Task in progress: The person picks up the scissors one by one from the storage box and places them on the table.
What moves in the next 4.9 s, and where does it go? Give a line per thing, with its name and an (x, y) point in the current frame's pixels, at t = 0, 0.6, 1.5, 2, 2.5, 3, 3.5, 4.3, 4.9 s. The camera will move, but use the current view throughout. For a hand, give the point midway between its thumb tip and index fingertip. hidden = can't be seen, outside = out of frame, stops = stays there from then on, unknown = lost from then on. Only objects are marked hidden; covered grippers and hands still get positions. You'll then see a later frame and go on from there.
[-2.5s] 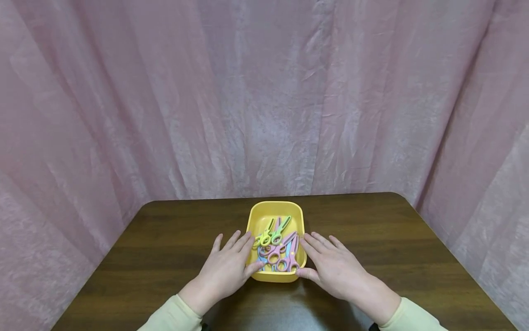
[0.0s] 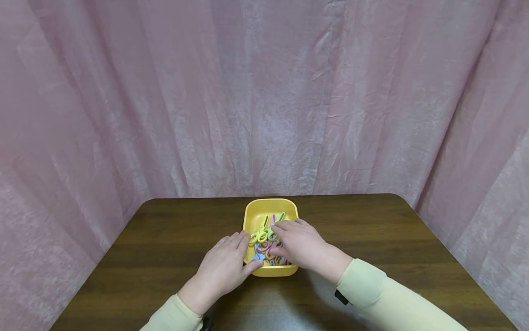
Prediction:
yellow scissors: (262, 232) (262, 232) (262, 231) (267, 230) (272, 229) (273, 228) (268, 228) (269, 230) (277, 220)
right hand: (270, 239) (257, 245) (261, 250) (266, 244) (266, 244) (269, 245) (271, 240) (269, 240) (277, 233)

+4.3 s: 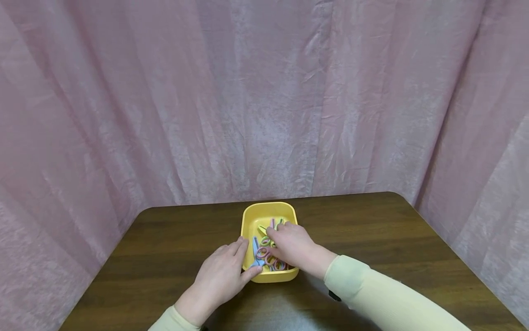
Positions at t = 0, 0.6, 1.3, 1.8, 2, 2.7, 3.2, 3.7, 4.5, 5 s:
yellow scissors: (267, 234) (275, 224) (299, 220) (319, 222) (324, 222) (340, 224) (343, 226) (344, 226) stops
right hand: (267, 244) (275, 237) (297, 232) (317, 233) (321, 233) (337, 234) (340, 235) (340, 236) (338, 241) (339, 252)

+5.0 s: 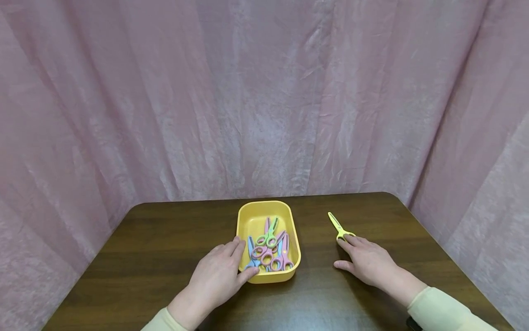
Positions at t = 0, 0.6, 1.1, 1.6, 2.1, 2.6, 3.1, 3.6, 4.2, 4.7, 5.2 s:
yellow scissors: (341, 230) (347, 226) (356, 219) (364, 215) (375, 212) (381, 211) stops
right hand: (333, 252) (338, 247) (347, 238) (354, 232) (364, 227) (370, 225) (371, 225) (361, 218) (330, 218) (309, 222) (293, 231)

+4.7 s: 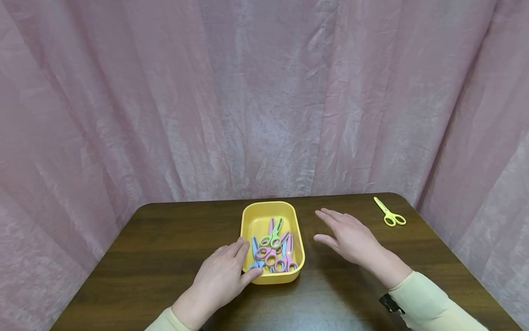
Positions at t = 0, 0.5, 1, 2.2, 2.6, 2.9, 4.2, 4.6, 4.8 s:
right hand: (313, 223) (297, 232) (287, 239) (275, 248) (273, 248) (274, 251) (276, 257) stops

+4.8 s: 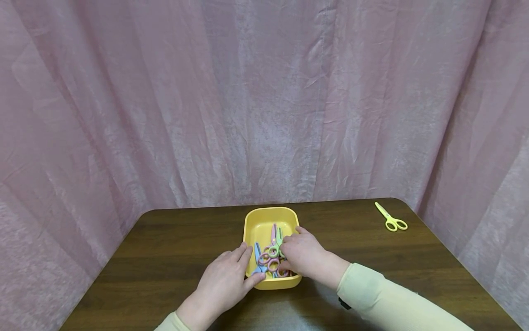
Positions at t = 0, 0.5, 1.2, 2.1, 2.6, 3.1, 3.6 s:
green scissors: (279, 244) (278, 240) (277, 239) (277, 242) (276, 242) (274, 238) (282, 228)
right hand: (281, 263) (272, 256) (270, 257) (274, 262) (273, 261) (270, 255) (278, 244)

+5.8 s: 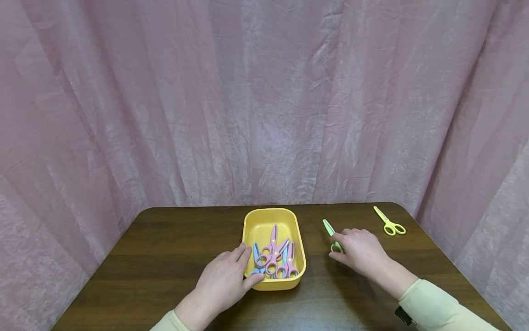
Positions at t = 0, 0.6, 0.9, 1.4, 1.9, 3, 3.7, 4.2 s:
green scissors: (333, 234) (334, 243) (333, 244) (333, 244) (334, 244) (335, 246) (336, 244) (339, 239)
right hand: (329, 250) (329, 256) (329, 258) (329, 259) (327, 259) (327, 269) (327, 264) (330, 257)

